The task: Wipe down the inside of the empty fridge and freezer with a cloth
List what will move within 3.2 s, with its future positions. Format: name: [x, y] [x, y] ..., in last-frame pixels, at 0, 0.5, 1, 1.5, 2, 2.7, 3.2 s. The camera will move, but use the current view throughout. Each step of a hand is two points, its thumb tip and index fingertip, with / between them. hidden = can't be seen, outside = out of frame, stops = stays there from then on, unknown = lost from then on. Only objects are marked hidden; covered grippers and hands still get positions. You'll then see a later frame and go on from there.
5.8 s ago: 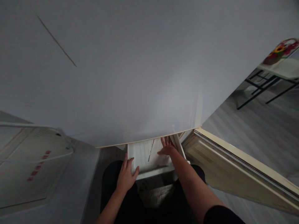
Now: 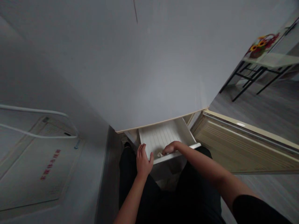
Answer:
white cloth: [160, 154] [175, 148] [149, 159] [188, 146] [187, 157] [193, 135] [173, 148]
left hand: [151, 153]/[147, 144] [150, 153]/[147, 146] [138, 153]/[139, 148] [148, 163]/[142, 156] [154, 164]/[146, 155] [153, 150]/[144, 145] [153, 157]/[146, 154]
right hand: [168, 153]/[170, 155] [175, 148]/[176, 152] [149, 182]/[145, 170] [186, 159]/[183, 151] [185, 154]/[179, 153] [189, 135]/[188, 131] [171, 144]/[164, 145]

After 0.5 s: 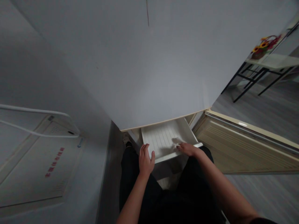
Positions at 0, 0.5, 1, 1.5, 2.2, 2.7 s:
white cloth: [177, 147] [151, 158] [189, 146] [189, 156] [195, 135] [175, 148]
left hand: [152, 152]/[150, 144] [141, 151]/[142, 146] [150, 162]/[145, 155] [156, 162]/[148, 154] [156, 149]/[146, 144] [155, 157]/[148, 153]
right hand: [176, 147]/[178, 151] [152, 180]/[147, 169] [188, 159]/[185, 151] [186, 154]/[181, 153] [191, 134]/[189, 131] [173, 143]/[166, 144]

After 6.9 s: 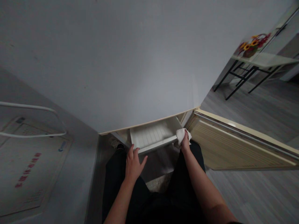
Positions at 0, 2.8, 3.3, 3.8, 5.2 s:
left hand: [145, 156]/[140, 148] [144, 156]/[139, 149] [144, 156]/[139, 149] [144, 156]/[140, 148] [156, 140]/[155, 139]

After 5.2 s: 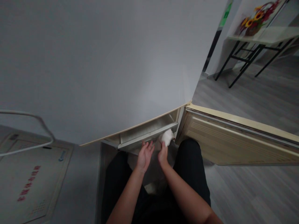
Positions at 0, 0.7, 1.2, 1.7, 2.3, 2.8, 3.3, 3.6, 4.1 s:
white cloth: hidden hidden [154, 144] [151, 152] [182, 144] [180, 140] [183, 142] [180, 140] [142, 148]
white plastic freezer drawer: [147, 133] [146, 128] [148, 127] [148, 127] [148, 127] [148, 127] [148, 127] [148, 127] hidden
white plastic freezer drawer: hidden [156, 136] [156, 136] [156, 136] [156, 136] [158, 132] [152, 148] [143, 150] [143, 145]
left hand: [148, 143]/[148, 142] [150, 125]/[150, 125] [153, 143]/[155, 144] [159, 156]/[163, 150] [148, 135]/[150, 135] [148, 136]/[149, 137] [158, 160]/[160, 161] [158, 161]/[158, 163] [150, 173]/[145, 166]

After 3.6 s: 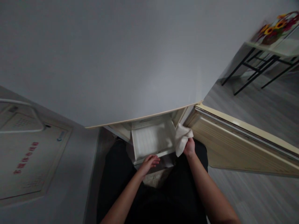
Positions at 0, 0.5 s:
white cloth: [182, 138] [143, 140]
left hand: [157, 156]/[157, 157] [148, 166]/[144, 158]
right hand: [186, 133]/[181, 132] [143, 133]/[143, 136]

